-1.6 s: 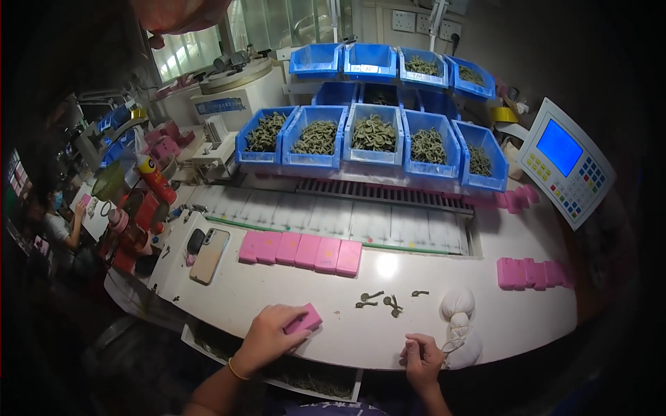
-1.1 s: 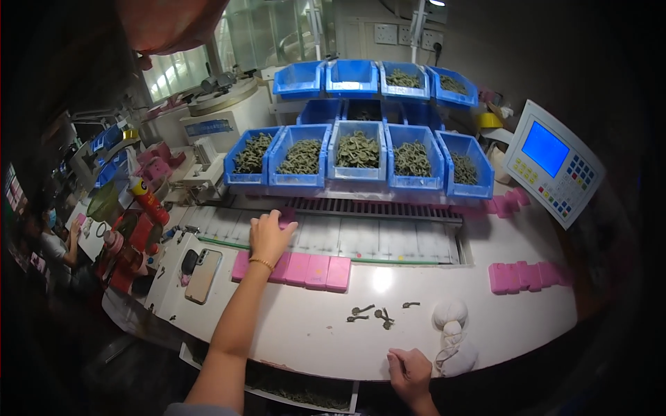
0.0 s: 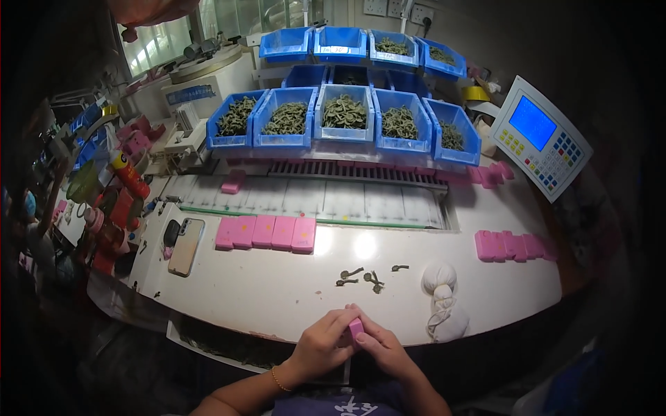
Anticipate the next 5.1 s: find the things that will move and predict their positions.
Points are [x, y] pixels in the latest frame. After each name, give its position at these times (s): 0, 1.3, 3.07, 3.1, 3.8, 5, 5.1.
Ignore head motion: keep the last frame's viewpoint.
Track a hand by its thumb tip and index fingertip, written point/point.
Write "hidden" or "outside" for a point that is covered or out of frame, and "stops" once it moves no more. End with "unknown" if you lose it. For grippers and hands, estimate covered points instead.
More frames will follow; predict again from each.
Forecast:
pink rubber mold: [356, 329] [365, 313] [335, 319] [335, 319] [341, 320] hidden hidden
white cloth powder pouch: [442, 296] [442, 296] [384, 308] [367, 324] [436, 298] stops
left hand: [357, 341]/[354, 310] [360, 322]/[367, 304] [326, 300]/[347, 314] [326, 299]/[345, 312] [339, 325]/[337, 314] [214, 189]/[207, 177] [226, 197]/[220, 187]
right hand: [362, 338]/[351, 310] [365, 328]/[368, 318] [372, 344]/[358, 324] [369, 356]/[349, 338] [345, 331]/[347, 312] [375, 318]/[368, 314] [405, 299]/[381, 298]

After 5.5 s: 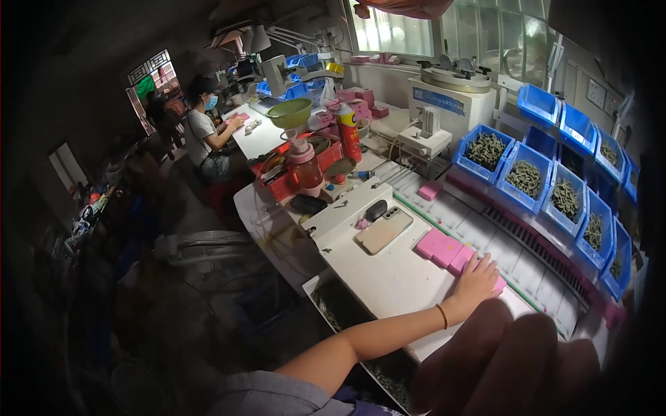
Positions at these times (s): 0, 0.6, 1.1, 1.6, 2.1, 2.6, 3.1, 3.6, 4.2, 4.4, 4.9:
pink rubber mold: [495, 284] [502, 302] [458, 371] [460, 375] [459, 374] [463, 368] [461, 374] [447, 347] [450, 362] [443, 360] [459, 356]
white cloth powder pouch: [540, 389] [540, 389] [540, 389] [540, 389] [540, 389] [540, 389] [540, 389] [540, 389] [480, 363] [485, 362] [447, 389]
left hand: [498, 292]/[494, 269] [500, 317]/[501, 287] [451, 383]/[469, 358] [454, 388]/[467, 365] [455, 353]/[463, 339] [462, 388]/[460, 382] [461, 363]/[477, 344] [431, 308]/[457, 332] [454, 320]/[465, 340] [452, 326]/[467, 342] [464, 328]/[466, 346]

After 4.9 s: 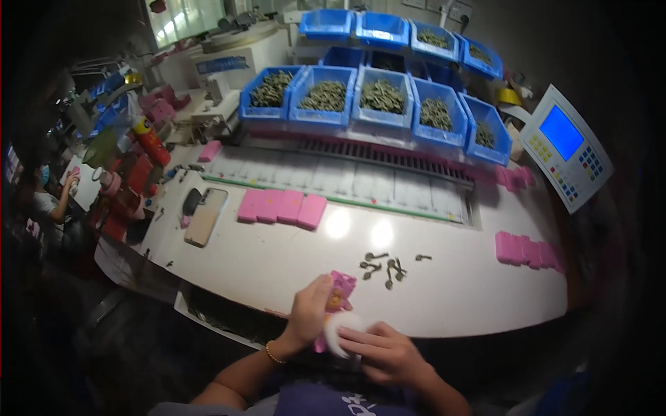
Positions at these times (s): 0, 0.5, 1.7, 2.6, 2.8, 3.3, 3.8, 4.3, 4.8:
pink rubber mold: [335, 302] [357, 310] [263, 158] stops
pink rubber mold: [311, 211] [311, 211] [311, 211] [357, 313] [359, 320] [331, 309] [339, 309] [356, 308] [340, 307]
white cloth powder pouch: [349, 337] [450, 295] stops
left hand: [323, 273]/[343, 285] [364, 304]/[361, 303] [312, 198]/[295, 174] [358, 329]/[355, 297] [359, 333]/[354, 303] [330, 313]/[324, 285] [324, 312]/[326, 300] [339, 309]/[342, 293] [328, 306]/[325, 289]
right hand: [368, 358]/[347, 338] [366, 320]/[369, 298] [373, 309]/[372, 303] [361, 315]/[357, 290] [375, 308]/[361, 294] [346, 316]/[349, 293] [349, 317]/[355, 299] [350, 321]/[351, 305] [351, 304]/[364, 284]

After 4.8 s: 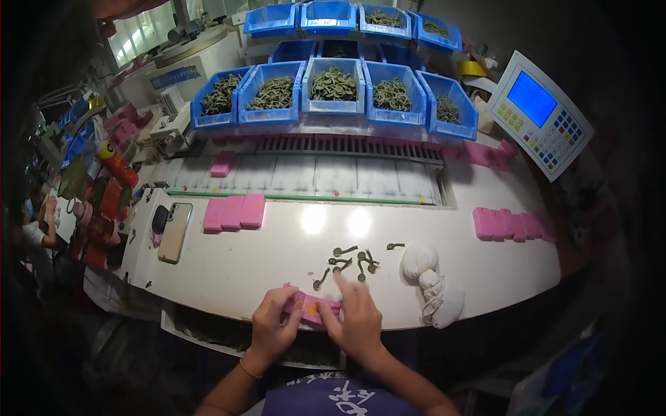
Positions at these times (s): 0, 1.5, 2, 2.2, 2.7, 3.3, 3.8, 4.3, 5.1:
pink rubber mold: [311, 309] [308, 298] [317, 300] [326, 314] [244, 276] [225, 160] stops
pink rubber mold: [252, 210] [252, 210] [252, 210] [252, 210] [252, 210] [252, 210] [275, 257] [307, 313] [336, 311]
white cloth powder pouch: [429, 281] [324, 330] [438, 278] stops
left hand: [303, 307]/[296, 291] [290, 283]/[315, 297] [292, 285]/[323, 295] [311, 313]/[324, 308] [258, 282]/[246, 266] [232, 168]/[225, 157] [298, 253]/[280, 220] [320, 328]/[305, 301] [311, 302]/[312, 289]
right hand: [326, 303]/[337, 280] [345, 359]/[318, 341] [343, 326]/[351, 288] [329, 319]/[329, 299] [354, 311]/[356, 289] [363, 310]/[362, 306] [364, 308]/[364, 304] [317, 320]/[312, 294] [362, 315]/[362, 292]

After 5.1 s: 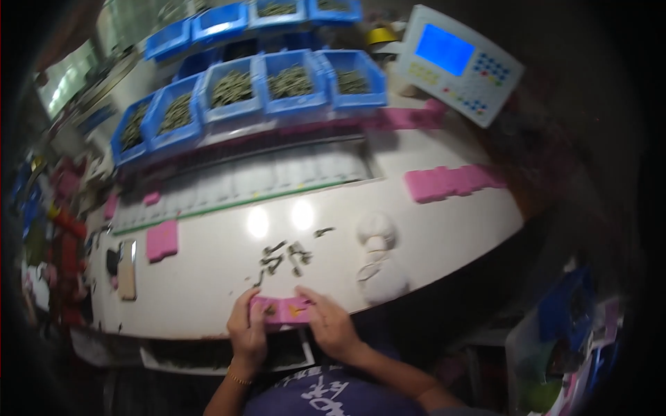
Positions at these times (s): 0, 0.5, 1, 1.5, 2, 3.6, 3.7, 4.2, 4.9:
pink rubber mold: [281, 310] [298, 302] [284, 306] [239, 311] [254, 314] [267, 330] [261, 327] [273, 322] [167, 274]
white cloth powder pouch: [379, 253] [379, 253] [379, 253] [379, 253] [264, 306] [393, 245] stops
olive spoon-shaped wax piece: [271, 309] [290, 293] [309, 276] stops
left hand: [256, 307]/[255, 294] [305, 306]/[302, 285] [268, 308]/[253, 292] [209, 292]/[245, 285] [228, 296]/[258, 286] [248, 306]/[273, 303] [240, 301]/[273, 307] [275, 326]/[270, 314] [171, 273]/[159, 257]
right hand: [310, 308]/[304, 285] [310, 315]/[308, 301] [308, 292]/[323, 260] [310, 316]/[311, 296] [301, 328]/[270, 306] [295, 296]/[288, 285] [304, 299]/[294, 279] [281, 327]/[276, 310] [322, 298]/[309, 290]

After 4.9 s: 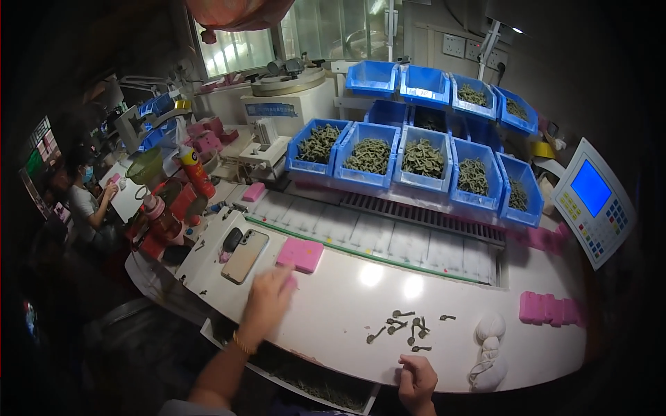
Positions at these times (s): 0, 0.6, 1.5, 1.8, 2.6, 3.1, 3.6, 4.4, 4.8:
pink rubber mold: [289, 283] [278, 200] stops
pink rubber mold: [309, 256] [309, 256] [360, 370] [378, 371] [384, 370] [389, 363] [375, 363] [352, 359] [358, 372]
white cloth powder pouch: [488, 348] [488, 348] [488, 348] [488, 348] [488, 348] [488, 348] [488, 348] [487, 338] [385, 364]
left hand: [294, 284]/[290, 265] [318, 248]/[305, 228] [366, 380]/[366, 354] [374, 380]/[371, 354] [378, 380]/[385, 357] [375, 361]/[387, 345] [366, 358]/[367, 340] [340, 320]/[368, 332] [356, 327]/[379, 344]
right hand: [411, 368]/[406, 357] [404, 367]/[403, 359] [371, 367]/[365, 349] [401, 367]/[383, 354] [386, 379]/[398, 353] [379, 373]/[384, 364] [397, 348]/[410, 336] [482, 349]/[494, 324] [393, 381]/[374, 369]

